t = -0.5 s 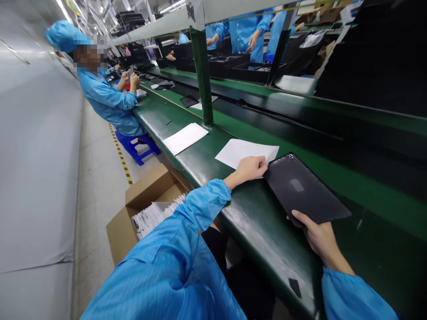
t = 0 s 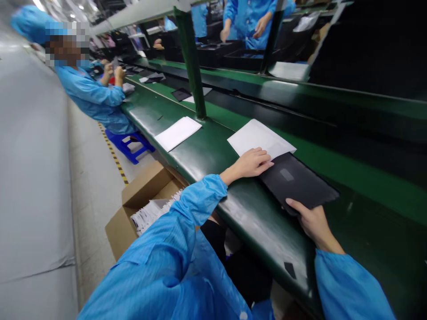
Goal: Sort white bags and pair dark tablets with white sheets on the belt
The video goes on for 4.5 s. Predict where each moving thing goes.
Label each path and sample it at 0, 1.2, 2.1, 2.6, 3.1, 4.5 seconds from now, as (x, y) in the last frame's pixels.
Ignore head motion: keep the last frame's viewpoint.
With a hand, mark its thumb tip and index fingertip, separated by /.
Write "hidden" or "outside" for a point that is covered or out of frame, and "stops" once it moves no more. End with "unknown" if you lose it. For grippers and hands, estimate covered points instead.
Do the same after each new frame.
white sleeve bag: (261, 145) (276, 169) outside outside hidden hidden
stack of white bagged tablets: hidden outside outside outside (414, 266) outside
left hand: (271, 163)/(262, 167) (278, 198)/(289, 185) (267, 158)/(263, 154) (275, 177)/(274, 168) (372, 245)/(392, 207) unknown
right hand: (283, 195)/(287, 187) (295, 187)/(294, 192) outside outside outside outside

